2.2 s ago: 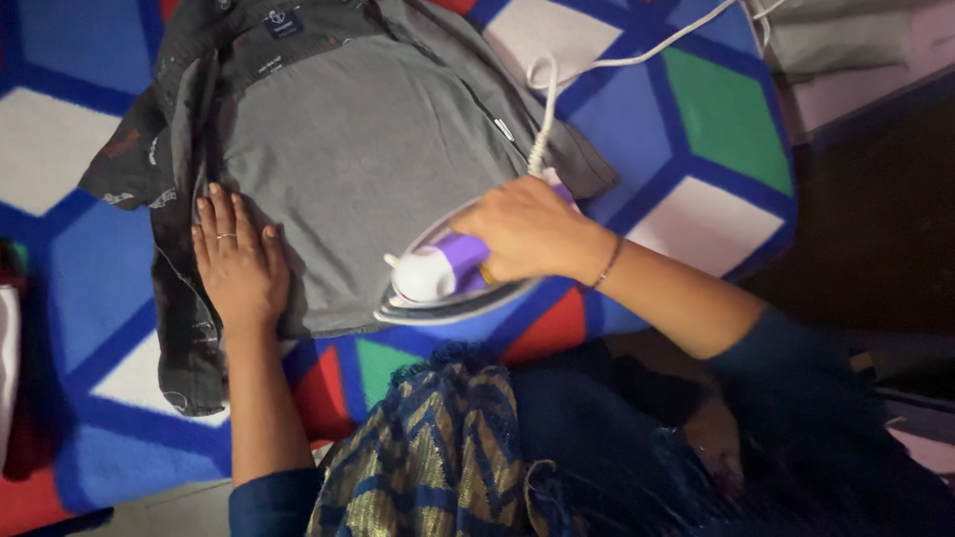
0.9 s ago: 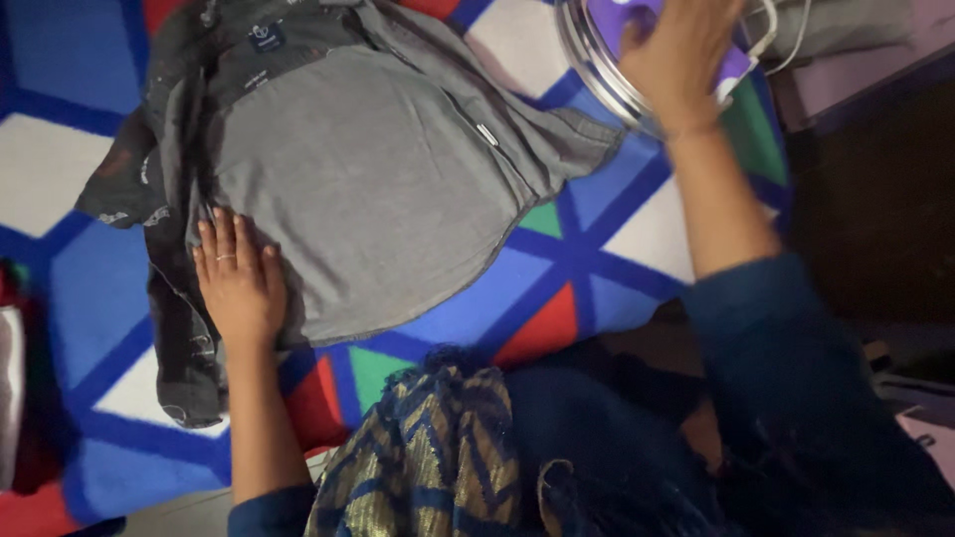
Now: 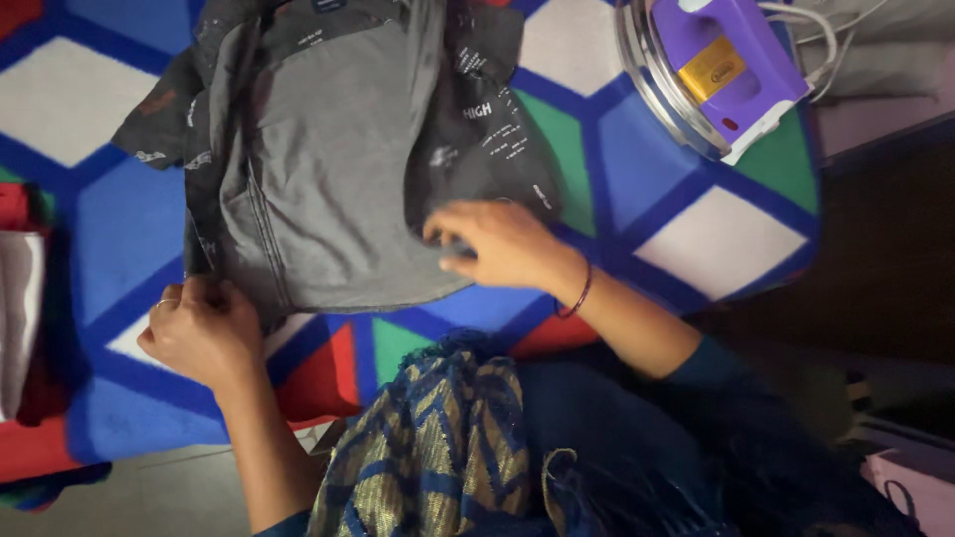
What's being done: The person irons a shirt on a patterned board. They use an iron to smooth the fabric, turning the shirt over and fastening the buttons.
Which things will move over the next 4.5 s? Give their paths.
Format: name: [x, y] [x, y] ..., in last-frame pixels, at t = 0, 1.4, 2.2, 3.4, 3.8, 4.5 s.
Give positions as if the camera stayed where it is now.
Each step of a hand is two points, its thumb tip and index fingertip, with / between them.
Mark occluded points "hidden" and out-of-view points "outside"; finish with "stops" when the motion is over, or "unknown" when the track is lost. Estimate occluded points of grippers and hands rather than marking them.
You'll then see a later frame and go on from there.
dark grey printed short-sleeve shirt: [355, 146] [387, 163] [388, 163] [389, 162] [384, 165] [378, 167]
left hand: [223, 290]/[215, 290] [390, 250]/[381, 252] [398, 246]/[397, 249] [395, 250]/[391, 253] [391, 248]/[398, 256] [411, 260]/[402, 257]
right hand: [448, 261]/[438, 228] [416, 241]/[419, 238] [414, 253]/[419, 246] [410, 255]/[412, 248] [401, 259]/[404, 252] [382, 221]/[413, 217]

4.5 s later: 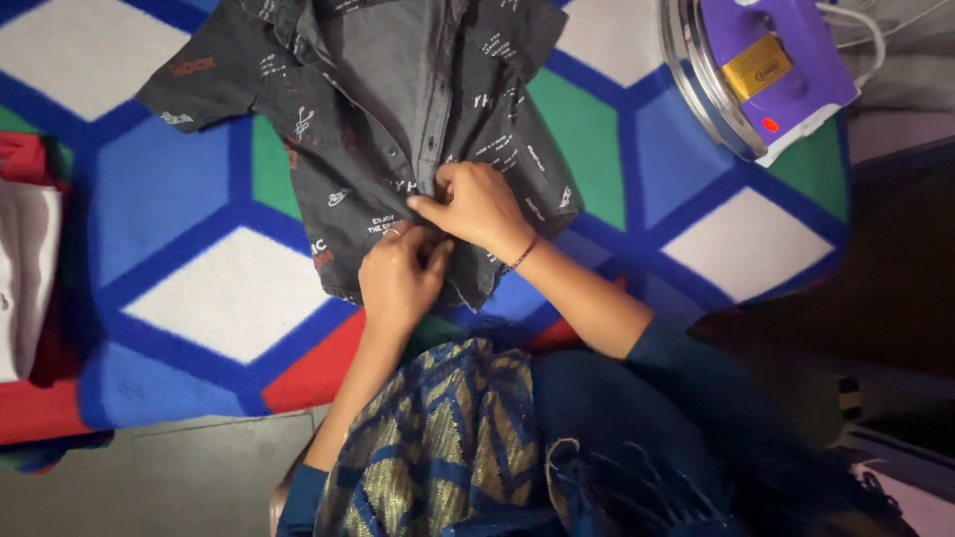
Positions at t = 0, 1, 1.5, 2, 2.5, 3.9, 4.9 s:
left hand: [443, 241]/[433, 236] [397, 190]/[393, 189] [405, 189]/[402, 191] [400, 189]/[396, 189] [398, 189]/[393, 187] [405, 156]/[392, 152] [386, 145]/[382, 149]
right hand: [415, 198]/[445, 197] [423, 186]/[440, 183] [421, 190]/[425, 181] [423, 191]/[419, 183] [411, 196]/[415, 189] [419, 149]/[442, 128] [403, 148]/[413, 145]

